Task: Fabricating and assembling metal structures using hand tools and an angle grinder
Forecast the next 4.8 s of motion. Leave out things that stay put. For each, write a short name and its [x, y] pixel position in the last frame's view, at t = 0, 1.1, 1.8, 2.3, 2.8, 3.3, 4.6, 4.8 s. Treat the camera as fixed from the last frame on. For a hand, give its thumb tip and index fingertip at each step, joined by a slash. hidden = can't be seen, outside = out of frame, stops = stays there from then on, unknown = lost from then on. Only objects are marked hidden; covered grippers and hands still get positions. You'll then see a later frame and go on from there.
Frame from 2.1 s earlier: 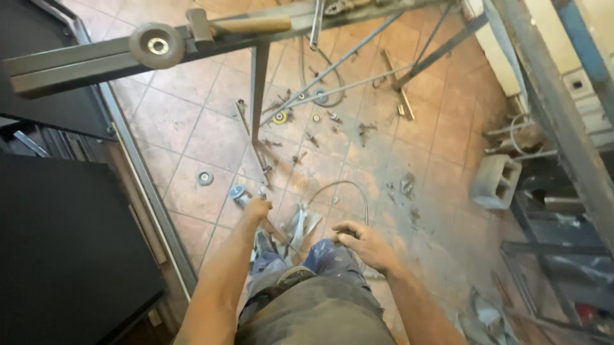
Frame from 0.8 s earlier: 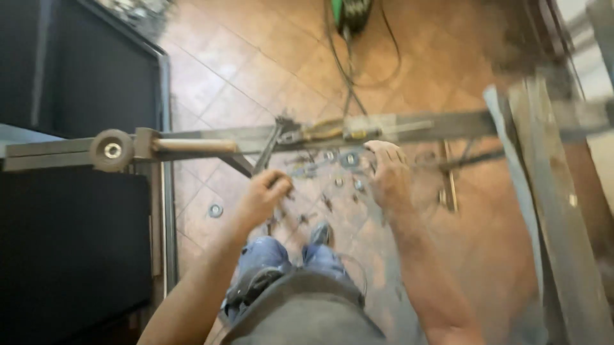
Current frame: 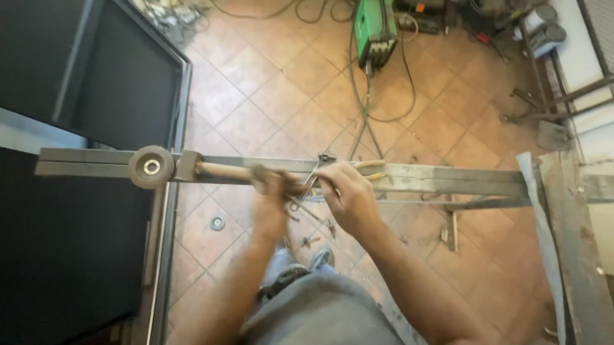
yellow and black screwdriver: [288, 196] [332, 197] [432, 173] [439, 179] hidden hidden [454, 181] [454, 181]
long grey strip with bolts: [583, 259] [583, 259] [583, 259] outside outside outside outside outside
left hand: [281, 186]/[287, 179] [345, 211]/[349, 193] [452, 189]/[450, 168] [453, 192]/[455, 174] [542, 193]/[556, 176] [581, 158]/[573, 159] [573, 147]/[557, 153] [582, 151]/[560, 156]
right hand: [317, 178]/[311, 173] [362, 213]/[376, 194] [596, 332]/[606, 332] [596, 264]/[610, 261] [565, 192]/[585, 197] [589, 200]/[572, 210] outside/[609, 173] outside/[605, 179]

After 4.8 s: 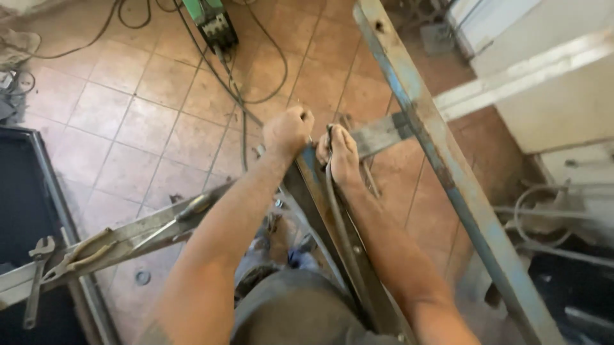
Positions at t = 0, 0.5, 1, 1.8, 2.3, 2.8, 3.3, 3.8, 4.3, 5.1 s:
yellow and black screwdriver: [176, 220] [176, 220] [176, 220] [150, 230] [148, 228] [20, 291] outside outside [250, 262] [260, 231]
wooden-handled club hammer: outside outside outside outside outside outside outside [170, 257] outside [266, 282]
long grey strip with bolts: [357, 251] [353, 252] [356, 252] [402, 326] stops
left hand: [311, 114]/[304, 123] [310, 114]/[305, 116] [308, 111]/[305, 120] [16, 248]/[12, 241] outside [20, 317]/[10, 280] outside outside [267, 275]/[264, 272] [276, 246]/[272, 245]
right hand: [335, 126]/[327, 144] [353, 135]/[343, 155] [310, 136]/[310, 138] [131, 235]/[124, 226] [124, 233]/[106, 219] [47, 284]/[30, 278] outside [178, 294]/[170, 278] outside [236, 294]/[252, 273]

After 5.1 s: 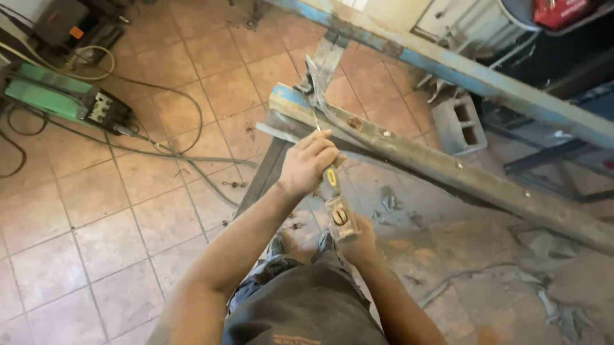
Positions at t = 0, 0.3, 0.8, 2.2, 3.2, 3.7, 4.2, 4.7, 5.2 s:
yellow and black screwdriver: [325, 158] [322, 168] [361, 185] [437, 189] [450, 169] [449, 175] [449, 174] [450, 174] [442, 172]
wooden-handled club hammer: [343, 226] [339, 228] [358, 273] [437, 244] [580, 295] [450, 237] [485, 255] [470, 262] [456, 251]
left hand: [344, 160]/[339, 165] [341, 161]/[333, 168] [379, 196]/[368, 190] [437, 189]/[434, 187] [464, 171]/[439, 171] [461, 171]/[437, 175] [463, 178]/[438, 179] [463, 175]/[439, 175] [456, 181]/[433, 176]
right hand: [331, 253]/[331, 223] [327, 223]/[326, 209] [361, 255]/[356, 256] [427, 237]/[426, 249] [540, 240]/[520, 230] [438, 226]/[444, 239] [478, 234]/[472, 242] [468, 241]/[455, 243] [456, 235]/[446, 242]

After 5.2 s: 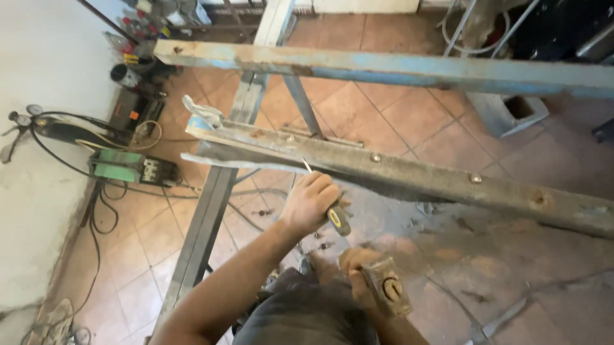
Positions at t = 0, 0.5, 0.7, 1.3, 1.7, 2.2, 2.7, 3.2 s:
yellow and black screwdriver: [327, 199] [331, 201] [341, 192] [310, 183] [290, 185] [269, 129] [280, 109] [270, 132]
wooden-handled club hammer: [382, 285] [388, 287] [389, 261] [394, 247] [374, 240] [348, 221] [295, 181] [305, 215]
long grey strip with bolts: [391, 166] [391, 166] [391, 166] [391, 166] [391, 166] [379, 153] [386, 151] [421, 177]
left hand: [351, 205]/[330, 203] [354, 195]/[330, 198] [363, 183]/[339, 190] [326, 191]/[317, 187] [298, 184]/[305, 174] [283, 133]/[278, 130] [294, 115]/[292, 114] [296, 147]/[294, 139]
right hand: [354, 272]/[349, 279] [341, 246]/[341, 244] [360, 246]/[361, 251] [359, 251]/[369, 263] [356, 240]/[357, 236] [333, 221]/[333, 228] [293, 177]/[298, 180] [302, 208]/[308, 214]

